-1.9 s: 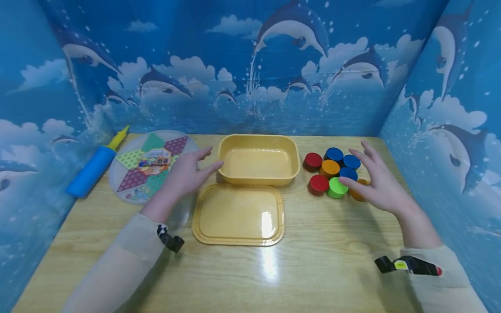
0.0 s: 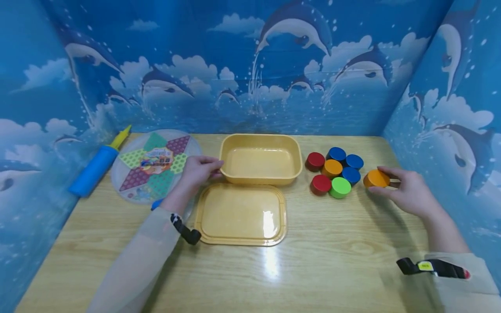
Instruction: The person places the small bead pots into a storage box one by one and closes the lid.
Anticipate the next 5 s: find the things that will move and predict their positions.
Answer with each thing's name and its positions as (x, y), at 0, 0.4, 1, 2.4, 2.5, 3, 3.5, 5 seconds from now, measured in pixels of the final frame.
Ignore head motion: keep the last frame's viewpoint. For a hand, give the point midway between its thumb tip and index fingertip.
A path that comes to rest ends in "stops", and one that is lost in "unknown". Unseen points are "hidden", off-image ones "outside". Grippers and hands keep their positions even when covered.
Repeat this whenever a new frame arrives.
orange bead pot: (377, 180) (359, 166) (321, 154) (260, 147) (257, 146) (242, 152) (236, 153) (236, 154)
right hand: (371, 177) (355, 165) (317, 152) (256, 146) (253, 147) (237, 152) (233, 153) (303, 164)

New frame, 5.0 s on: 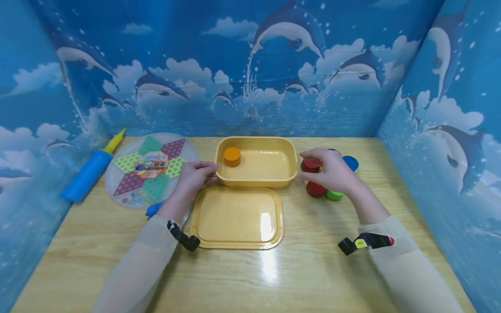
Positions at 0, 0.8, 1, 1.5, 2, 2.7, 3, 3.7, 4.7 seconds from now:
green bead pot: (334, 194) (334, 194) (334, 194) (337, 188) (339, 191) (334, 172) (322, 159) (286, 147) (251, 155)
right hand: (298, 166) (331, 181) (335, 183) (336, 187) (338, 189) (332, 170) (320, 157) (282, 147) (247, 155)

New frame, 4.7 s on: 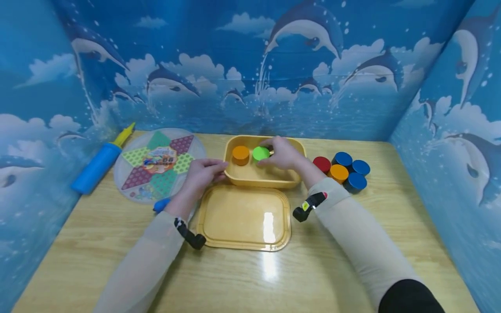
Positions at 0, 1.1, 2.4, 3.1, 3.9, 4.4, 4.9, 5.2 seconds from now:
blue bead pot: (355, 183) (355, 183) (355, 183) (357, 182) (362, 178) (343, 168) (314, 159) (299, 155)
right hand: (257, 155) (273, 151) (353, 170) (357, 181) (362, 176) (341, 164) (312, 157) (297, 152)

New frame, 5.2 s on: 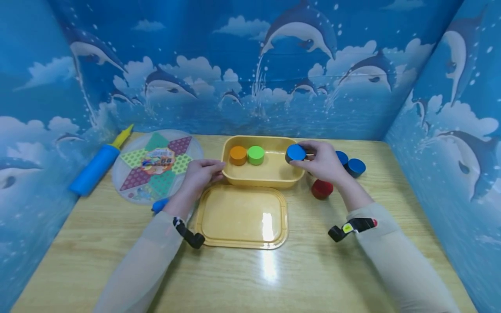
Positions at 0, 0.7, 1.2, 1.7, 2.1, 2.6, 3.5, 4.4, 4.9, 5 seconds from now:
blue bead pot: (295, 154) (276, 152) (272, 155) stops
blue bead pot: (355, 168) (355, 168) (355, 168) (355, 168) (355, 168) (355, 168) (355, 168) (356, 167) (360, 157) (358, 154)
right hand: (293, 152) (274, 150) (269, 155) (272, 153) (280, 154) (296, 161) (345, 164) (354, 164) (358, 153) (354, 151)

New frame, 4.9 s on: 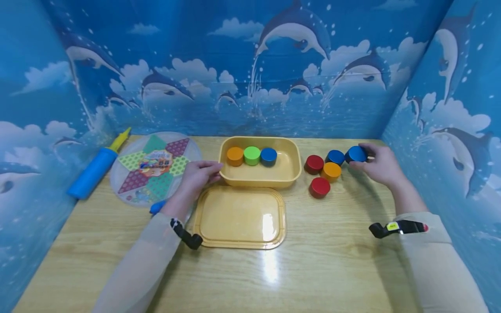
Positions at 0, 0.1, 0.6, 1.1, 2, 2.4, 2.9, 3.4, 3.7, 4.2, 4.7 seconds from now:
blue bead pot: (356, 156) (354, 153) (320, 149) (295, 148) (287, 155) stops
right hand: (354, 152) (350, 150) (317, 148) (292, 147) (283, 156) (283, 158) (280, 156) (280, 156) (286, 158) (308, 171) (320, 182)

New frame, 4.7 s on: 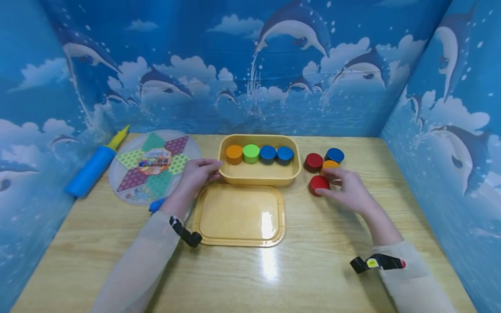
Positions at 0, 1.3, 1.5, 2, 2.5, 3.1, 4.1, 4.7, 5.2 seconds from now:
red bead pot: (319, 185) (310, 171) (298, 165) (268, 160) (249, 162) (239, 166) (232, 168) stops
right hand: (319, 180) (308, 172) (296, 165) (264, 160) (244, 162) (234, 168) (234, 167) (256, 163) (283, 165)

